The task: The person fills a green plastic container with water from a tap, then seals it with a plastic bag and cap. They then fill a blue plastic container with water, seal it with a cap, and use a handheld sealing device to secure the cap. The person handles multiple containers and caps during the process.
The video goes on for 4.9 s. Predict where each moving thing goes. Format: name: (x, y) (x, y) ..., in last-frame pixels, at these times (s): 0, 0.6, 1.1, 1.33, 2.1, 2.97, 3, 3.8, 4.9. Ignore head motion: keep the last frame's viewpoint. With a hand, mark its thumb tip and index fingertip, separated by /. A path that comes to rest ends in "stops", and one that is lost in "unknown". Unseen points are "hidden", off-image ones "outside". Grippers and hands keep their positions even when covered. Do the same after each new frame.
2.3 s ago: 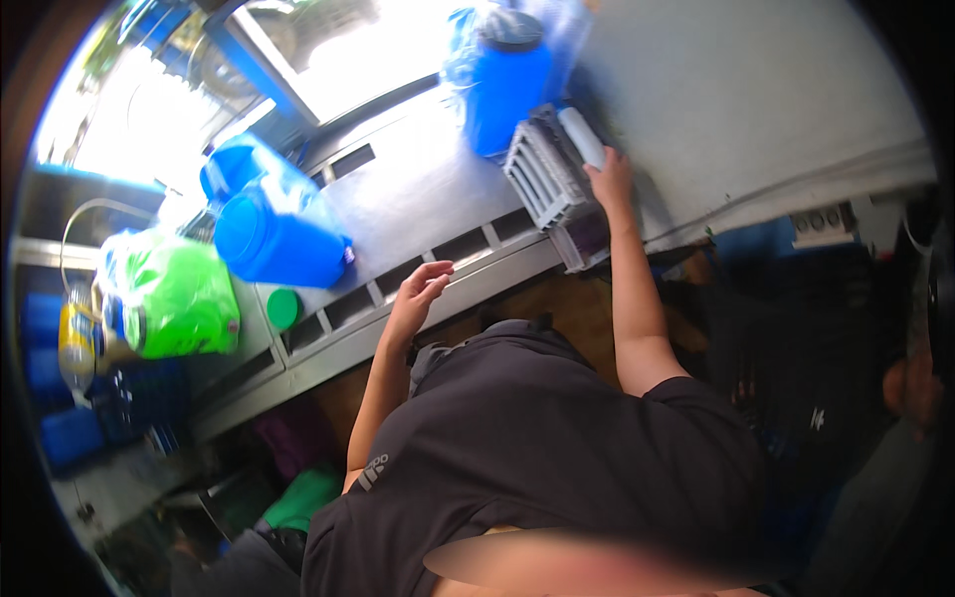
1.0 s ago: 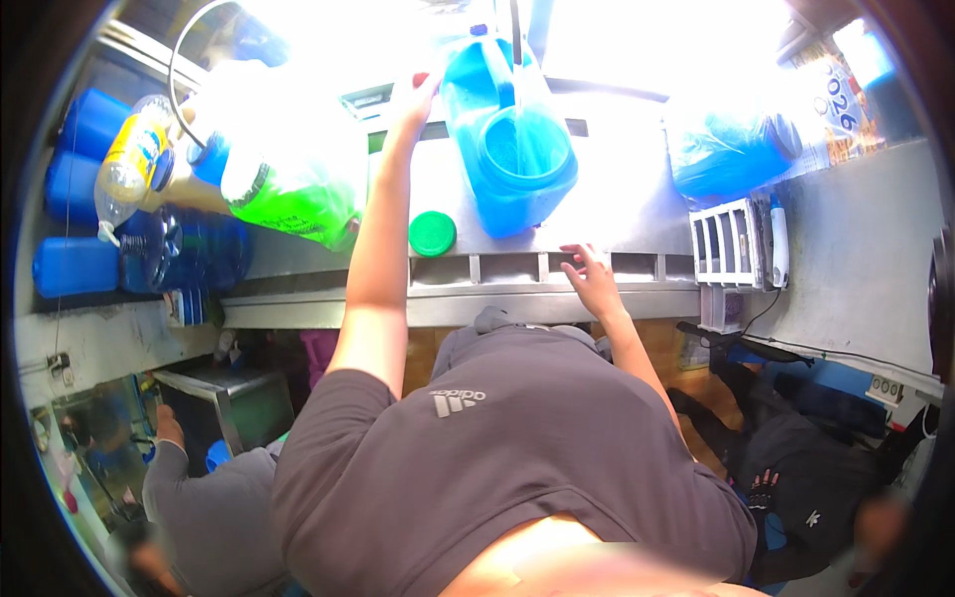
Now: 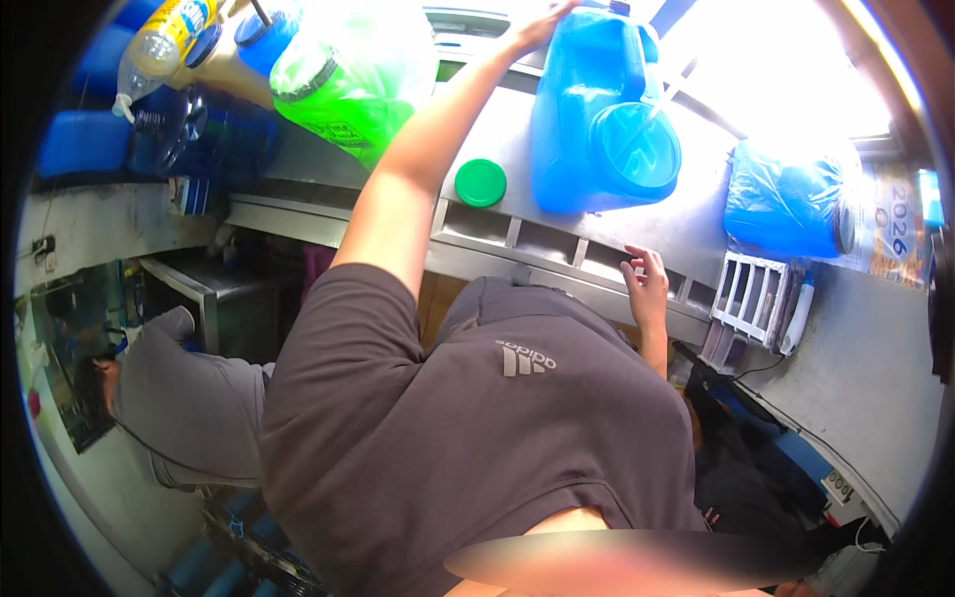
round green lid: (480, 182) (486, 180) (544, 121) (620, 204) (632, 268) (533, 227) (524, 212) (581, 170) (511, 172)
left hand: (565, 21)/(564, 17) (500, 210)/(486, 160) (545, 174)/(492, 60) (583, 221)/(529, 87) (598, 233)/(493, 174) (532, 212)/(433, 167) (527, 207)/(433, 165) (551, 195)/(466, 88) (511, 182)/(483, 141)
right hand: (625, 264)/(628, 248) (617, 266)/(617, 246) (619, 261)/(623, 243) (623, 285)/(625, 267) (670, 364)/(673, 349) (646, 340)/(646, 325) (645, 334)/(645, 319) (630, 278)/(631, 261) (696, 333)/(701, 327)

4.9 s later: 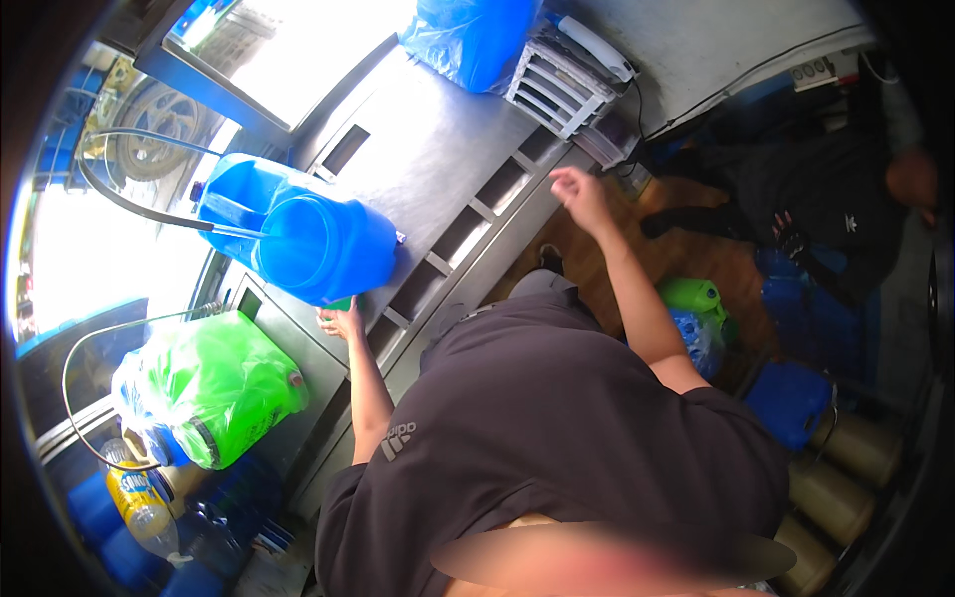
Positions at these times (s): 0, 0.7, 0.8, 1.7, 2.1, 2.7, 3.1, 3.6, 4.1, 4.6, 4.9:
white heat gun with blue nozzle: (594, 46) (594, 46) (594, 46) (594, 46) (594, 46) (594, 46) (594, 46) (593, 45) (581, 52) (471, 106) (398, 80)
purple plastic shrink seal: hidden hidden hidden hidden (630, 124) (643, 110) (643, 108) (570, 120) (410, 237) (201, 269) (203, 193)
left hand: (358, 294)/(314, 306) (511, 214)/(488, 207) (543, 188)/(522, 182) (608, 144)/(598, 133) (642, 134)/(633, 118) (645, 111)/(634, 101) (642, 107)/(633, 105) (574, 126)/(569, 139) (424, 234)/(431, 252) (206, 272)/(203, 270) (200, 191)/(204, 186)
right hand: (555, 185)/(552, 176) (612, 119)/(612, 122) (625, 136)/(624, 138) (611, 121)/(611, 121) (630, 121)/(626, 125) (653, 115)/(645, 109) (643, 102)/(639, 101) (615, 71)/(618, 54) (599, 79)/(596, 69) (544, 105)/(500, 118) (477, 78)/(430, 80)

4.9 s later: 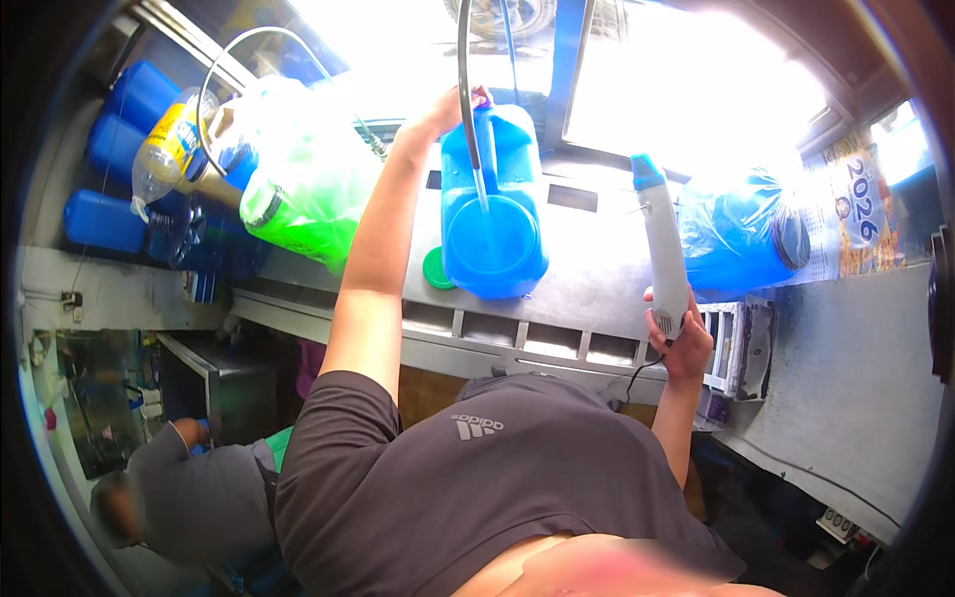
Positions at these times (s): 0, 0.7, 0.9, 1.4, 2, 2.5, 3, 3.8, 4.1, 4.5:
white heat gun with blue nozzle: (662, 248) (624, 122) (597, 116) (600, 105) (585, 103) (565, 107) (562, 100) (546, 84) (527, 70) (529, 66)
left hand: (482, 101)/(488, 101) (501, 100)/(490, 94) (485, 83)/(481, 79) (484, 102)/(494, 96) (483, 108)/(488, 92) (482, 110)/(475, 82) (483, 111)/(475, 84) (482, 112)/(471, 87) (479, 113)/(460, 87) (477, 112)/(463, 87)
right hand: (693, 310)/(673, 268) (668, 160)/(643, 138) (644, 133)/(621, 125) (644, 114)/(630, 105) (621, 100)/(611, 92) (601, 98)/(591, 99) (591, 91)/(582, 92) (571, 65)/(565, 64) (531, 44)/(540, 47) (528, 40)/(540, 44)

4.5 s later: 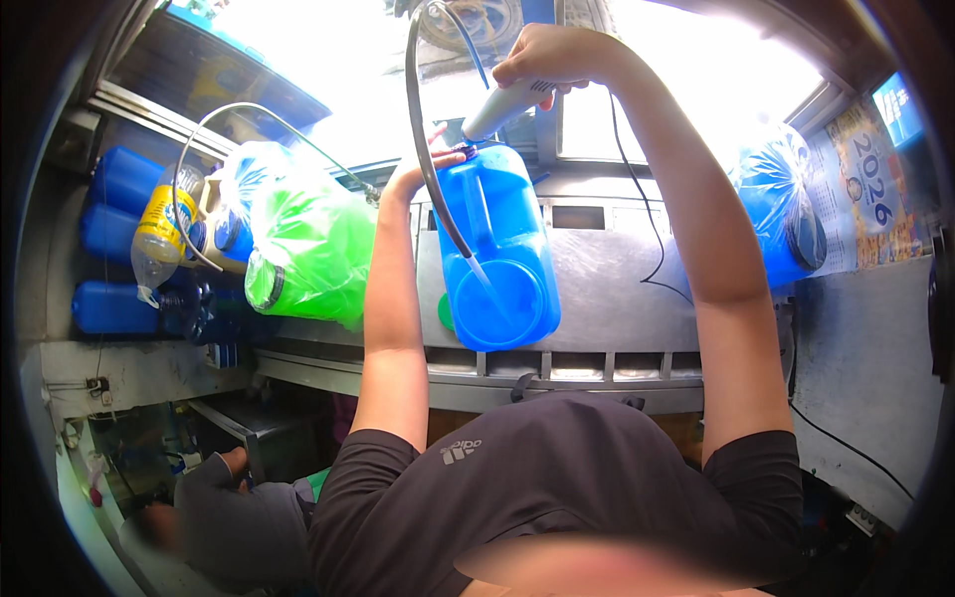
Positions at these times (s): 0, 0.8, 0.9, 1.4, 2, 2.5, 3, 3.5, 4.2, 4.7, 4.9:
white heat gun with blue nozzle: (507, 103) (539, 134) (532, 141) (596, 149) (584, 166) (521, 148) (592, 156) (525, 160) (559, 148) (553, 151) (547, 153)
left hand: (463, 157)/(443, 128) (451, 135)/(466, 141) (450, 135)/(464, 143) (468, 158)/(468, 145) (485, 152)/(462, 148) (491, 146)/(464, 142) (477, 149)/(474, 141) (481, 150)/(470, 145) (469, 146)/(473, 145) (473, 154)/(471, 151) (472, 153)/(474, 150)
right hand: (499, 81)/(514, 78) (561, 131)/(557, 118) (550, 134)/(546, 121) (633, 148)/(624, 133) (626, 170)/(614, 149) (537, 151)/(541, 128) (633, 162)/(622, 141) (547, 171)/(550, 138) (584, 147)/(581, 129) (580, 145)/(571, 134) (580, 145)/(569, 135)

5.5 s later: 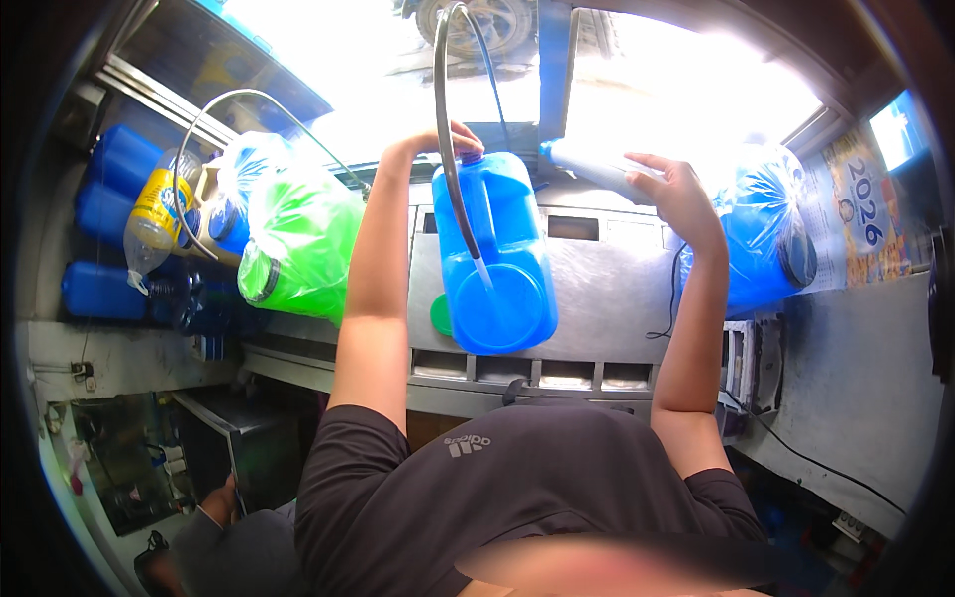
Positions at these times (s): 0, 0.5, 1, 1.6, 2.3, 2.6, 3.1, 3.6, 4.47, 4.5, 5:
white heat gun with blue nozzle: (600, 167) (534, 174) (627, 188) (561, 132) (519, 137) (599, 132) (581, 136) (523, 148) (664, 232) (663, 234) (732, 295)
left hand: (482, 147)/(479, 145) (477, 150)/(464, 150) (353, 151)/(355, 139) (349, 137)/(394, 120) (417, 128)/(432, 116) (482, 156)/(477, 133) (475, 144)/(461, 133) (369, 121)/(408, 122) (503, 122)/(507, 134) (494, 114)/(501, 127) (496, 143)/(490, 133)
right hand: (630, 172)/(627, 154) (559, 190)/(562, 161) (666, 203)/(661, 179) (582, 129)/(580, 113) (527, 125)/(536, 115) (618, 122)/(616, 115) (603, 129)/(599, 115) (541, 141)/(544, 125) (700, 270)/(691, 237) (700, 281)/(689, 245) (753, 362)/(744, 319)

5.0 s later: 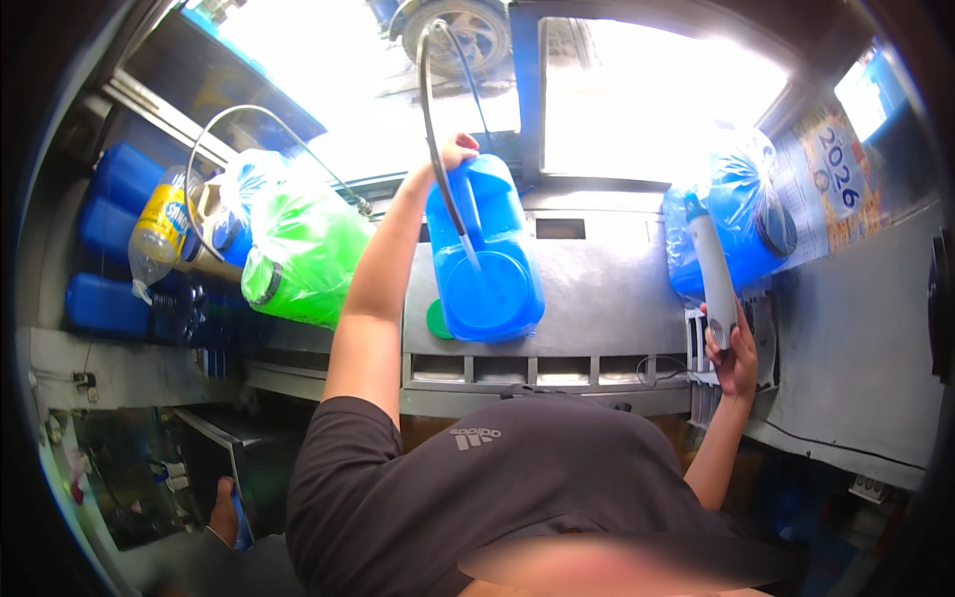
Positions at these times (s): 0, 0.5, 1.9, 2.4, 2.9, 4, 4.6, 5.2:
white heat gun with blue nozzle: (712, 266) (669, 326) (739, 363) (751, 361) (764, 325) (769, 342) stops
left hand: (480, 149)/(474, 141) (404, 219)/(400, 213) (619, 426)/(621, 414) (650, 437)/(651, 424) (638, 434)/(642, 426) (625, 435)/(631, 427) (518, 402)/(523, 397) (474, 325)/(448, 302)
right hand: (740, 326)/(727, 289) (705, 378)/(688, 338) (744, 385)/(743, 367) (753, 386)/(755, 369) (760, 353)/(776, 342) (643, 429)/(638, 414) (545, 353)/(565, 296) (514, 328)/(554, 270)

